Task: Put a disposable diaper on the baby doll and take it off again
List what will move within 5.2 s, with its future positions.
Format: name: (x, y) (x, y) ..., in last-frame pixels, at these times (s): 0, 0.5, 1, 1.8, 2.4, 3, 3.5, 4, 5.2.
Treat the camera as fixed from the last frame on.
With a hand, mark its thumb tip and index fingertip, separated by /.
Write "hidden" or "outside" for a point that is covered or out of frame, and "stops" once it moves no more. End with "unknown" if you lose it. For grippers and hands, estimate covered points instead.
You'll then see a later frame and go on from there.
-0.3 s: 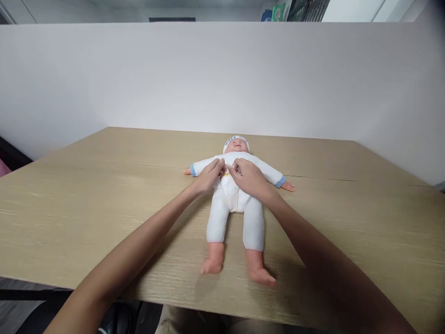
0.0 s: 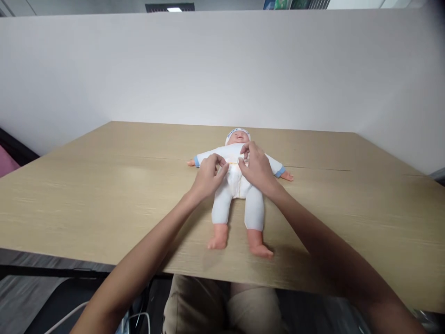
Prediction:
baby doll in white outfit: (238, 173) (238, 173) (238, 173) (238, 173) (238, 173) (238, 173) (238, 173) (239, 173) outside
white disposable diaper: (237, 180) (240, 176) (243, 175) (241, 178) (241, 178) (240, 178) (239, 180) outside outside
left hand: (230, 165)/(226, 168) (237, 197)/(228, 194) (237, 196)/(233, 193) (236, 196)/(226, 184) (237, 194)/(236, 187) (223, 179)/(223, 178) (225, 174)/(236, 162) (213, 165)/(205, 156) outside
right hand: (241, 160)/(240, 155) (248, 199)/(253, 201) (247, 202)/(247, 198) (250, 195)/(258, 191) (250, 191)/(252, 193) (262, 189)/(262, 186) (259, 181)/(250, 165) (269, 171)/(271, 160) (291, 330)/(276, 305)

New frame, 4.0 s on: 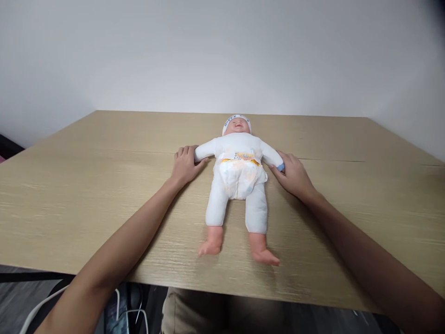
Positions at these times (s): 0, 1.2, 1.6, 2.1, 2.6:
baby doll in white outfit: (238, 167) outside outside outside outside
white disposable diaper: (239, 176) (239, 176) (239, 176) outside outside
left hand: (209, 159)/(200, 149) outside outside outside outside
right hand: (271, 165)/(273, 153) outside/(277, 309) outside outside outside

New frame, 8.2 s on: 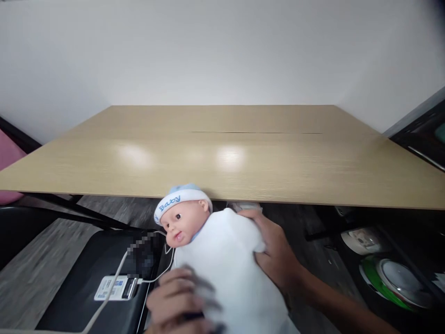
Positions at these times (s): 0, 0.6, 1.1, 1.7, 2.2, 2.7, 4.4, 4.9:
baby doll in white outfit: (236, 283) (251, 235) (239, 187) (233, 142) (233, 134) (232, 126) stops
white disposable diaper: (245, 206) (245, 206) (245, 206) (245, 206) (245, 206) (245, 206) hidden (235, 201)
left hand: (216, 315)/(218, 297) (207, 208)/(207, 186) (204, 168)/(197, 163) (210, 134)/(201, 129) (209, 128)/(202, 123) (208, 130)/(199, 118) unknown
right hand: (253, 247)/(237, 221) (284, 202)/(280, 195) (274, 171)/(273, 167) (257, 136)/(260, 133) (256, 131)/(260, 126) (264, 138)/(270, 125) unknown

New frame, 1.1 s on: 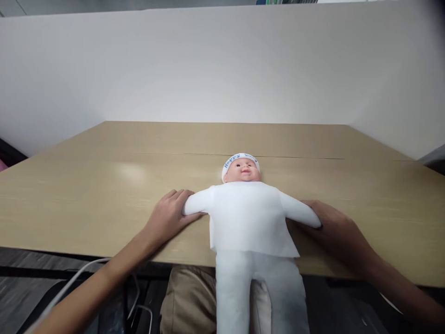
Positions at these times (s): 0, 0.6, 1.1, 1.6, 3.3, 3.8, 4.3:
baby doll in white outfit: (253, 246) (240, 169) (239, 158) (238, 151) stops
white disposable diaper: (263, 287) (263, 287) (263, 287) (263, 287) hidden (246, 256) (242, 250)
left hand: (203, 211)/(194, 200) (212, 159)/(201, 151) (210, 150)/(203, 144) (210, 155)/(199, 140) unknown
right hand: (299, 217)/(297, 209) (269, 162)/(271, 157) (267, 154)/(270, 148) (277, 164)/(283, 149) unknown

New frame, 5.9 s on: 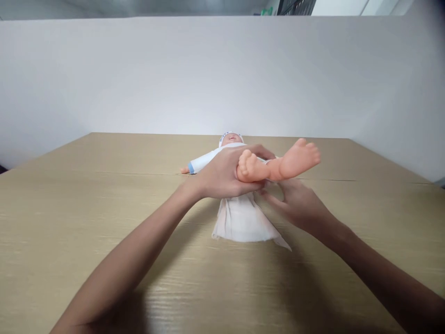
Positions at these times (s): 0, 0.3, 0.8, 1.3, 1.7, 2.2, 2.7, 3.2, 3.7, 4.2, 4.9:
baby doll in white outfit: (235, 167) (244, 176) (239, 174) (237, 197) stops
white disposable diaper: hidden (242, 213) (242, 213) (242, 213) (241, 214) (243, 188) (234, 184) (236, 200) (237, 207) (234, 212) (230, 203)
left hand: (268, 185)/(276, 168) (249, 217)/(259, 197) (204, 229)/(235, 222) (211, 222)/(232, 224) (231, 238)/(229, 223) (229, 179)/(229, 180) (227, 164)/(227, 167) (211, 170)/(208, 173) (264, 193)/(257, 181) (259, 199)/(254, 181) (202, 201)/(197, 198)

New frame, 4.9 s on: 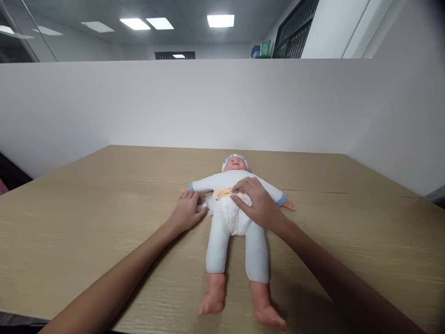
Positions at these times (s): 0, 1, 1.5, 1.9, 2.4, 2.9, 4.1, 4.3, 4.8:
left hand: (208, 208)/(203, 205) (224, 189)/(220, 193) (230, 239)/(228, 241) (236, 231)/(225, 230) (232, 229)/(227, 231) (232, 227)/(223, 220) (229, 218)/(225, 218) (222, 210)/(216, 209) (228, 213)/(236, 194)
right hand: (234, 197)/(234, 195) (228, 191)/(223, 185) (245, 229)/(237, 230) (246, 231)/(251, 235) (245, 239)/(242, 233) (247, 229)/(253, 224) (253, 223)/(255, 227) (261, 215)/(262, 215) (253, 214)/(246, 194)

